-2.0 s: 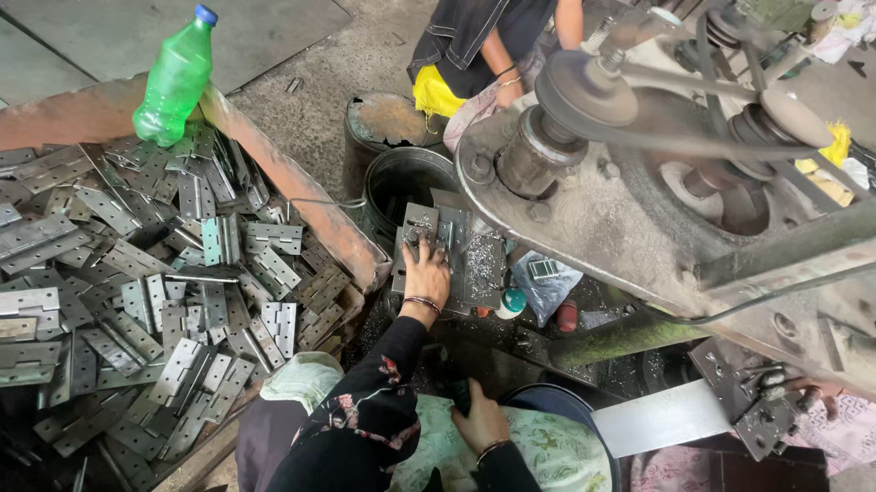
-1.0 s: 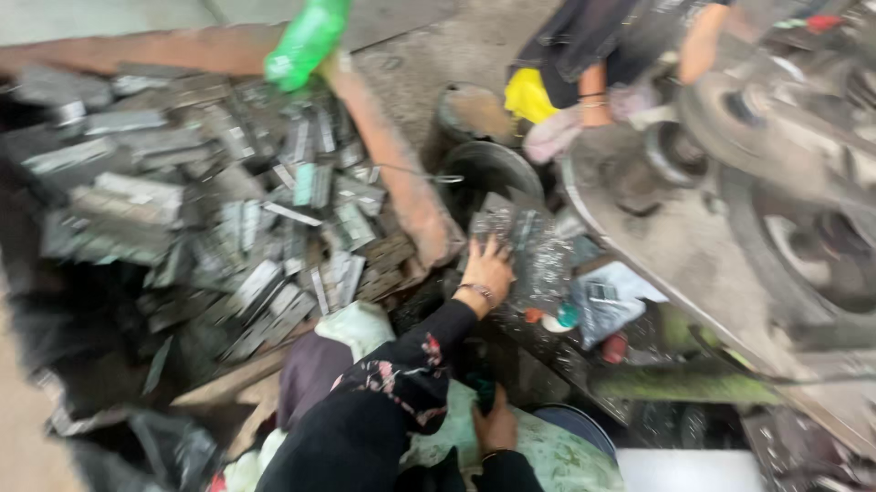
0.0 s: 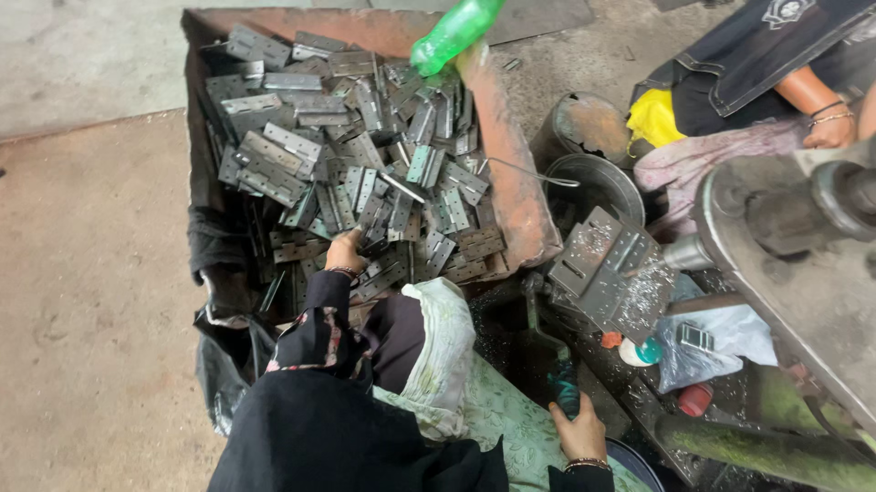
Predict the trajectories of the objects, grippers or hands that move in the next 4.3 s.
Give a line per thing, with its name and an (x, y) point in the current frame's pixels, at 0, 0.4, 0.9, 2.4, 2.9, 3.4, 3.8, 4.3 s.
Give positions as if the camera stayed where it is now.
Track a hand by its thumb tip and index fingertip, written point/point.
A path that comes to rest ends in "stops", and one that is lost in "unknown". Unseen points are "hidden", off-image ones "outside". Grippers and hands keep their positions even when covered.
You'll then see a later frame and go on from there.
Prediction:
steel butt hinge: (367, 230) (473, 236) (607, 383) (617, 275) (615, 265) (622, 253) (619, 254) (620, 261)
machine lever with green grip: (564, 390) (558, 388) hidden (546, 401) (549, 395) (550, 399) (537, 400) (536, 404)
left hand: (363, 254)/(363, 224) (451, 254)/(462, 226) (563, 363)/(585, 337) (572, 306)/(567, 298) (579, 300)/(575, 289) (584, 297)/(586, 280) (578, 306)/(581, 288) (582, 305)/(581, 287)
right hand: (550, 408)/(573, 397) (549, 396)/(580, 379) (584, 385)/(594, 378) (530, 413)/(562, 390) (528, 411)/(560, 393) stops

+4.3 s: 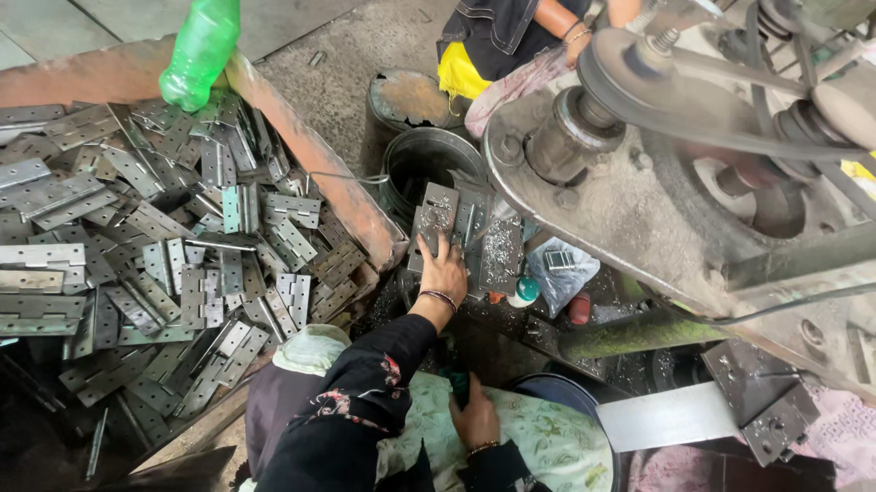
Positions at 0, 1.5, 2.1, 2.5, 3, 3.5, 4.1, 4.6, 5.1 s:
steel butt hinge: (469, 225) (466, 253) (492, 282) (469, 267) (465, 251) (469, 239) (470, 235) (468, 226) (469, 227)
machine lever with green grip: (458, 384) (470, 371) (490, 412) (479, 393) (466, 371) (472, 375) (467, 384) (458, 377) (456, 384)
left hand: (464, 273)/(458, 256) (454, 304)/(453, 287) (461, 274)/(468, 261) (448, 278)/(449, 253) (462, 288)/(457, 278) (460, 277)/(457, 265) (463, 275)/(456, 270) (464, 280)/(457, 267) (462, 270)/(459, 249)
right hand: (456, 393)/(481, 364) (464, 389)/(486, 362) (501, 311)/(508, 300) (482, 313)/(485, 294) (462, 378)/(481, 345) (453, 402)/(473, 364) (455, 399)/(478, 369) (455, 390)/(478, 357) (454, 391)/(478, 363)

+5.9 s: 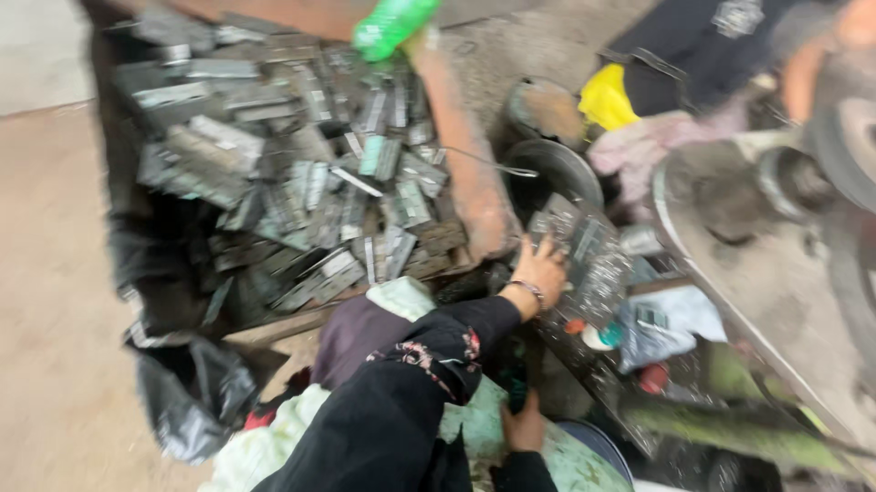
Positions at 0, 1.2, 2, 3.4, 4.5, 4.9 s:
steel butt hinge: (335, 272) (412, 210) (564, 285) (559, 265) (570, 247) (575, 243)
machine lever with green grip: (515, 387) (537, 385) (525, 386) (507, 387) (518, 385) (506, 385)
left hand: (564, 285)/(562, 261) (399, 227)/(417, 210) (538, 325)/(557, 300) (544, 303)/(541, 291) (545, 276)/(546, 268) (549, 279)/(552, 263)
right hand: (506, 399)/(540, 382) (516, 391)/(541, 377) (503, 396)/(533, 379) (496, 389)/(524, 376) (491, 397)/(519, 382) (495, 392)/(526, 377)

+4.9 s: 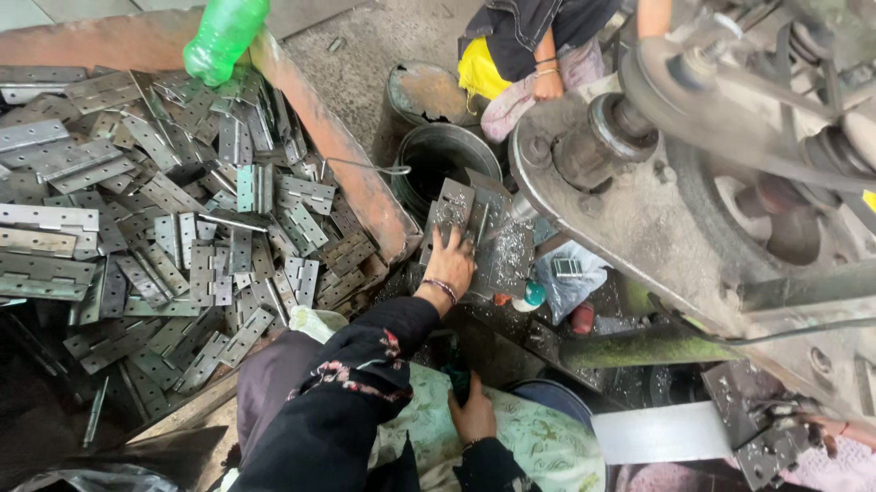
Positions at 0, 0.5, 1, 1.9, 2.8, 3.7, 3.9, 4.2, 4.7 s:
steel butt hinge: (483, 225) (489, 217) (477, 233) (497, 303) (476, 254) (484, 237) (480, 233) (483, 230) (481, 220)
machine lever with green grip: (458, 383) (456, 380) (468, 381) (487, 425) (465, 380) (458, 388) (467, 385) (453, 396) (455, 390)
left hand: (471, 266)/(470, 249) (474, 251)/(473, 233) (465, 276)/(464, 262) (473, 279)/(478, 267) (466, 288)/(462, 277) (468, 272)/(466, 259) (471, 262)/(465, 251) (467, 265)/(462, 256) (472, 268)/(467, 249)
right hand: (452, 391)/(479, 365) (451, 393)/(476, 368) (457, 394)/(479, 370) (502, 329)/(510, 320) (457, 382)/(479, 349) (455, 401)/(478, 370) (450, 407)/(473, 376) (452, 402)/(477, 371) (459, 398)/(485, 367)

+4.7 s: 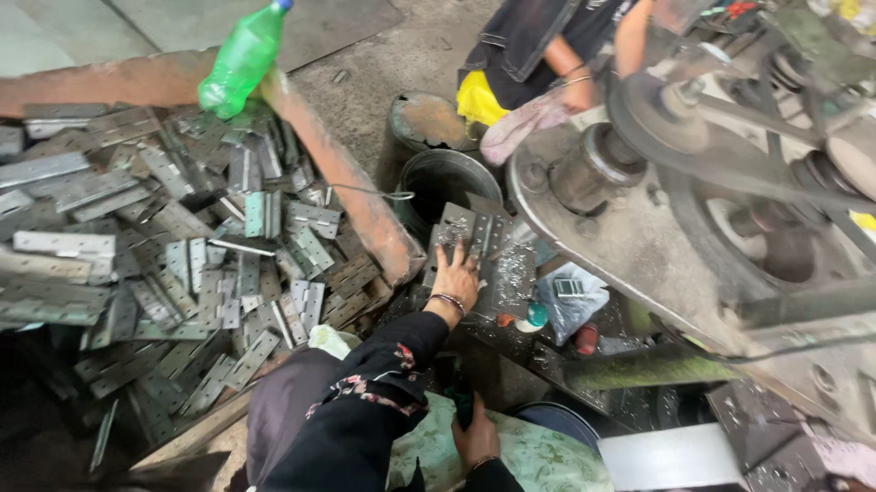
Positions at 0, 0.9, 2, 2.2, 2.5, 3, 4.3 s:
steel butt hinge: hidden (210, 288) (481, 290) (484, 287) (474, 282) (473, 264) (480, 238)
machine lever with green grip: (463, 406) (482, 384) (475, 397) (473, 390) (472, 388) (456, 399) (461, 394)
left hand: (478, 284)/(474, 266) (238, 303)/(218, 280) (465, 310)/(477, 290) (471, 323)/(471, 306) (471, 312)/(472, 293) (473, 297)/(474, 280) (470, 279)/(467, 266)
right hand: (466, 415)/(492, 383) (480, 403)/(502, 374) (463, 403)/(488, 374) (463, 405)/(488, 376) (461, 402)/(487, 374) (458, 404)/(484, 374) (456, 408)/(481, 382)

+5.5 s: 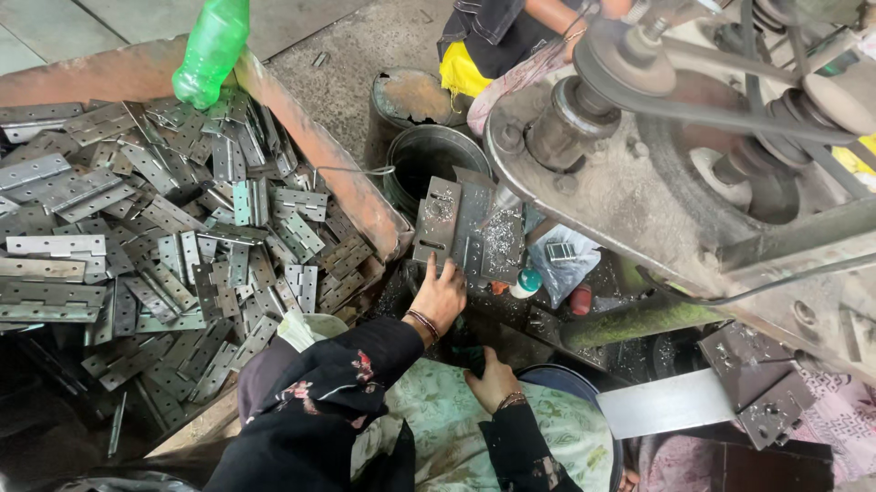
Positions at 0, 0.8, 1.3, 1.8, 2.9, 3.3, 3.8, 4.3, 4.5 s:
steel butt hinge: (467, 254) (515, 285) (469, 252) (470, 244) (470, 225) (472, 214) (477, 213) (472, 209) (482, 209)
machine lever with green grip: (472, 361) (494, 398) (483, 379) (472, 361) (458, 371) (475, 360) (474, 363) (462, 371) (485, 357)
left hand: (453, 302)/(454, 285) (483, 272)/(492, 259) (460, 280)/(461, 264) (461, 279)/(465, 258) (465, 262)/(460, 252) (467, 246)/(460, 238) (468, 258)/(464, 240) (475, 256)/(465, 233) (458, 244)/(454, 229)
right hand: (464, 379)/(484, 352) (511, 295)/(521, 283) (475, 311)/(480, 280) (466, 375)/(484, 333) (460, 380)/(482, 350) (460, 387)/(481, 357) (456, 378)/(478, 347) (472, 375)/(494, 346) (475, 366)/(496, 340)

